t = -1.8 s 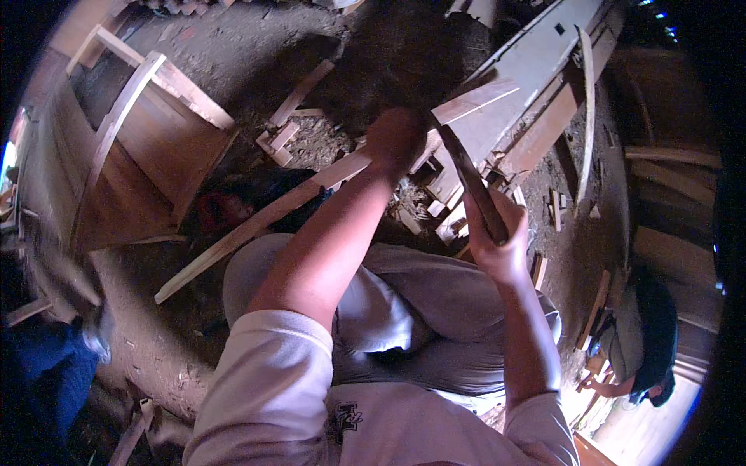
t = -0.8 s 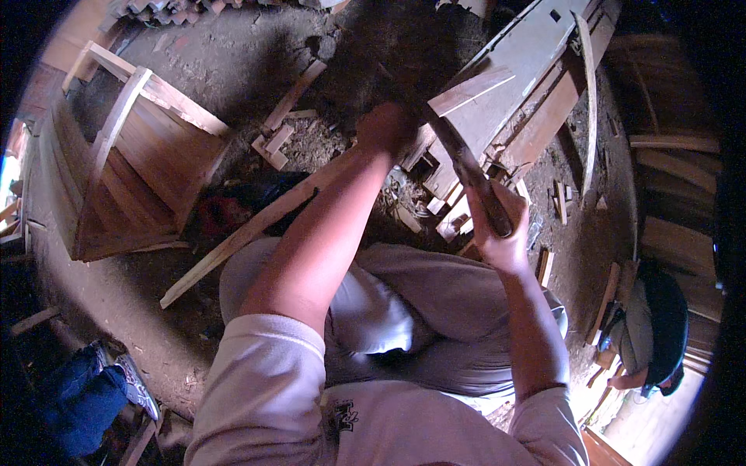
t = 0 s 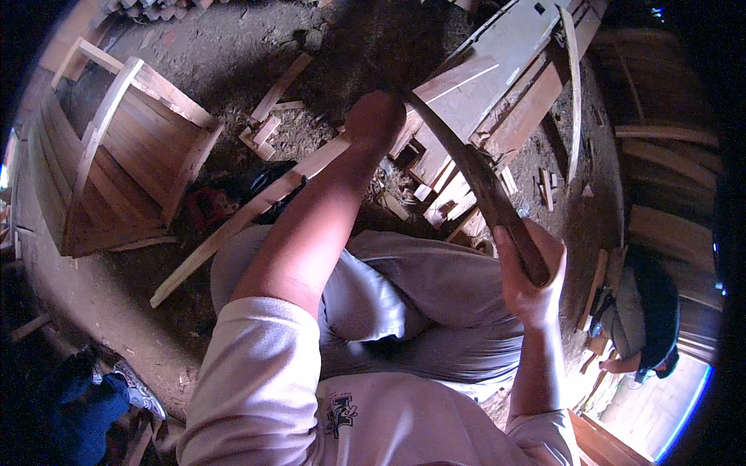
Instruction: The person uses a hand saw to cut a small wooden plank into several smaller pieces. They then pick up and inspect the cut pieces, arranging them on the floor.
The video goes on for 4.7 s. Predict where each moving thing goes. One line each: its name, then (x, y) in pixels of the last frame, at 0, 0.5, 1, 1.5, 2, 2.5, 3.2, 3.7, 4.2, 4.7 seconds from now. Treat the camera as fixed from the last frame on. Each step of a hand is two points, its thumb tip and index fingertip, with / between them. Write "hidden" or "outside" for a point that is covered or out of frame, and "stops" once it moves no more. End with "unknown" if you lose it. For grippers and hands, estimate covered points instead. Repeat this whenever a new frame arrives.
hand saw with wooden handle: (462, 157) (435, 113) (468, 190) (570, 267) (562, 265) (539, 252) (470, 135) (442, 116) (438, 125) (433, 110)
long thin wooden plank: (312, 164) (315, 162) (297, 170) (285, 165) (297, 153) (338, 121) (341, 139) (342, 147) (345, 146) (348, 143)
left hand: (390, 109)/(385, 112) (393, 105)/(387, 110) (380, 106)/(378, 105) (373, 79)/(364, 83) (283, 158)/(280, 154) (350, 114)/(346, 109) (399, 100)/(391, 101) (400, 91)/(393, 110) stops
right hand: (501, 230)/(506, 247) (447, 157)/(457, 174) (500, 268)/(502, 270) (554, 390)/(551, 383) (557, 360)/(542, 361) (532, 344)/(524, 350) (497, 198)/(501, 202) (476, 181)/(473, 196) (468, 190)/(470, 206) (463, 162)/(466, 177)

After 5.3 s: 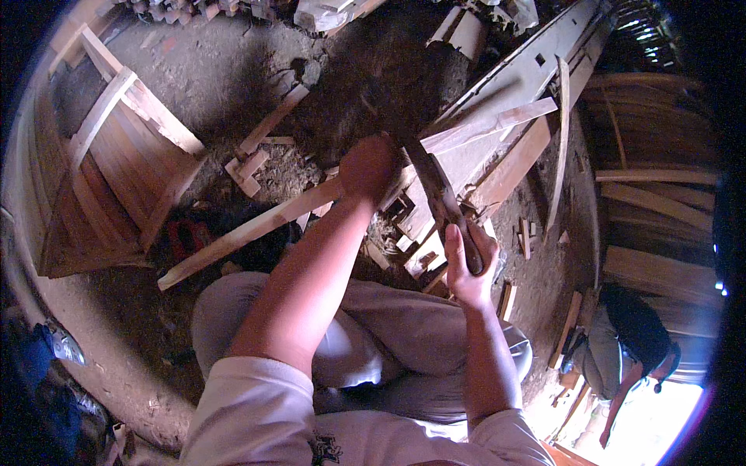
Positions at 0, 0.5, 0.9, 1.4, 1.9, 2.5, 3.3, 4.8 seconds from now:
hand saw with wooden handle: (424, 169) (436, 201) (453, 245) (440, 207) (460, 256) (458, 227) (460, 265) (464, 260)
long thin wooden plank: (331, 189) (328, 189) (329, 187) (322, 190) (319, 190) (320, 191) (335, 140) (335, 138)
left hand: (387, 146)/(382, 156) (382, 149)/(377, 155) (382, 151)/(377, 155) (383, 155)/(380, 155) (379, 148)/(372, 153) (380, 147)/(377, 146) (323, 134)/(327, 122) (333, 139)/(334, 128)
right hand: (453, 225)/(450, 240) (459, 266)/(458, 278) (481, 341)/(485, 341) (458, 262)/(463, 280) (486, 333)/(489, 336) (486, 303)/(487, 314) (440, 312)/(443, 314) (451, 314)/(450, 317)

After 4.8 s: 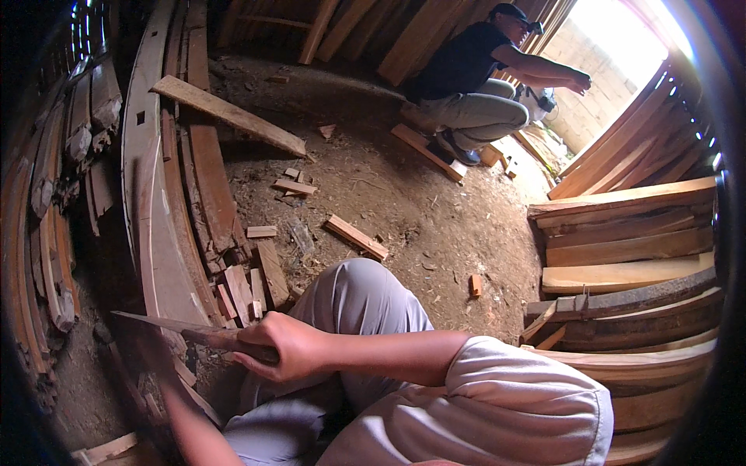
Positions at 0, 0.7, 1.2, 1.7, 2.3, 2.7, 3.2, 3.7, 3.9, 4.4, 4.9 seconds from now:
hand saw with wooden handle: (200, 333) (191, 333) (193, 332) (190, 334) (192, 333) (187, 333) (196, 334) (206, 320) (201, 317) (197, 321) (189, 328)
long thin wooden plank: (153, 326) (145, 327) (146, 326) (146, 328) (147, 328) (143, 328) (149, 330) (162, 299) (180, 379) (183, 371) (183, 365)
left hand: (152, 329)/(145, 323) (143, 328)/(141, 327) (147, 326)/(144, 327) (146, 331)/(140, 324) (146, 329)/(141, 325) (140, 327)/(137, 324) (147, 328)/(139, 321) (153, 311)/(158, 319) (154, 312)/(161, 317) (154, 308)/(160, 312) (157, 306)/(162, 310)
right hand: (243, 360)/(256, 353) (234, 358)/(251, 350) (237, 358)/(255, 351) (236, 358)/(250, 351) (237, 357)/(255, 350) (233, 358)/(252, 351) (241, 358)/(258, 351) (263, 337)/(272, 333) (266, 329)/(276, 324) (263, 335)/(284, 330) (280, 358)/(277, 344)

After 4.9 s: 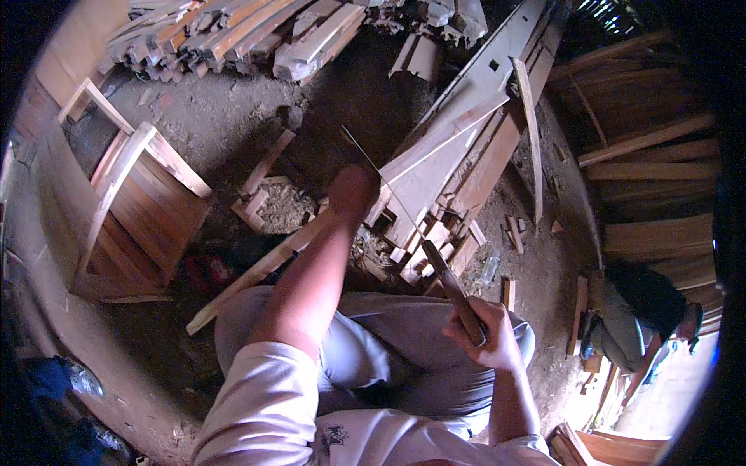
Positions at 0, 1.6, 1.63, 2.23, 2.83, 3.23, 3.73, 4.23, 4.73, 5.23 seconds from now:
hand saw with wooden handle: (420, 233) (410, 203) (416, 209) (411, 200) (447, 258) (401, 190) (443, 259) (444, 249) (410, 203) (444, 250)
right hand: (450, 328)/(460, 319) (452, 255)/(455, 261) (461, 265)/(463, 273) (431, 243)/(438, 256) (486, 318)/(492, 319) (414, 221)/(422, 231) (476, 327)/(479, 329) (481, 309)/(484, 311) (434, 251)/(440, 263) (476, 317)/(482, 322)

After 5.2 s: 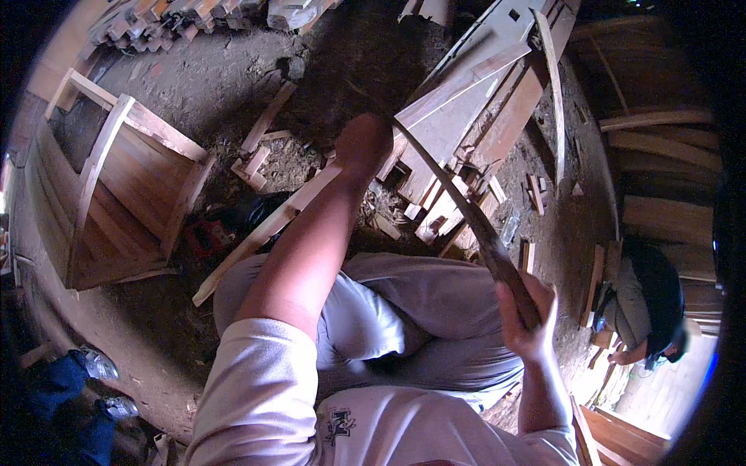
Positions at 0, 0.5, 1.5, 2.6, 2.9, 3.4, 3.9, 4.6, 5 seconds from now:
hand saw with wooden handle: (466, 210) (421, 148) (426, 149) (458, 203) (470, 206) (435, 156) (472, 225) (416, 137) (494, 258)
long thin wooden plank: (323, 181) (318, 180) (310, 191) (294, 199) (320, 181) (303, 188) (289, 197) (306, 186) (287, 199)
right hand: (499, 288)/(505, 294) (438, 194)/(447, 208) (442, 192)/(449, 205) (486, 270)/(490, 273) (504, 275)/(511, 285) (440, 204)/(447, 213) (495, 293)/(500, 295) (429, 175)/(438, 189) (527, 346)/(534, 344)

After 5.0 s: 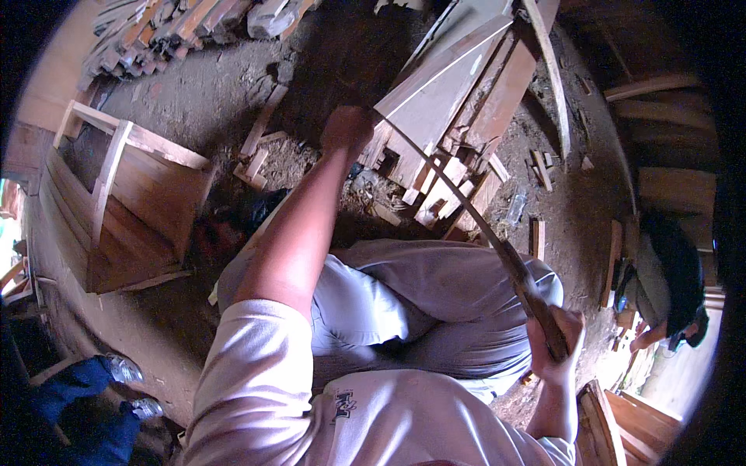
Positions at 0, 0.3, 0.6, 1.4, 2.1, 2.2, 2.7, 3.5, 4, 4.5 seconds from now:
hand saw with wooden handle: (490, 235) (538, 272) (538, 258) (460, 192) (443, 194) stops
long thin wooden plank: (289, 196) (317, 168) (368, 119) (381, 118) (384, 110) (339, 170) (396, 182) (396, 182) (396, 182) hidden
short flat wooden piece: hidden hidden hidden hidden (547, 27) (583, 25) (368, 30) (386, 91) (362, 84) (433, 108)
short flat wooden piece: hidden hidden hidden hidden (445, 73) (467, 64) (456, 160) (493, 124) (486, 106) (442, 129)
left hand: (366, 118)/(363, 122) (363, 101)/(356, 118) (349, 94)/(339, 119) (377, 129)/(371, 120) (391, 120)/(386, 131) (391, 126)/(386, 134) (381, 72)/(367, 8) (411, 93)/(382, 100) (387, 66)/(375, 56) (442, 88)/(450, 83)
right hand: (530, 327)/(538, 324) (559, 399)/(567, 383) (539, 346)/(542, 339) (374, 246)/(396, 210) (427, 81)/(423, 74) (440, 78)/(437, 68) (465, 206)/(455, 195) (479, 137)/(495, 148) (480, 125)/(485, 119) (439, 137)/(433, 115)

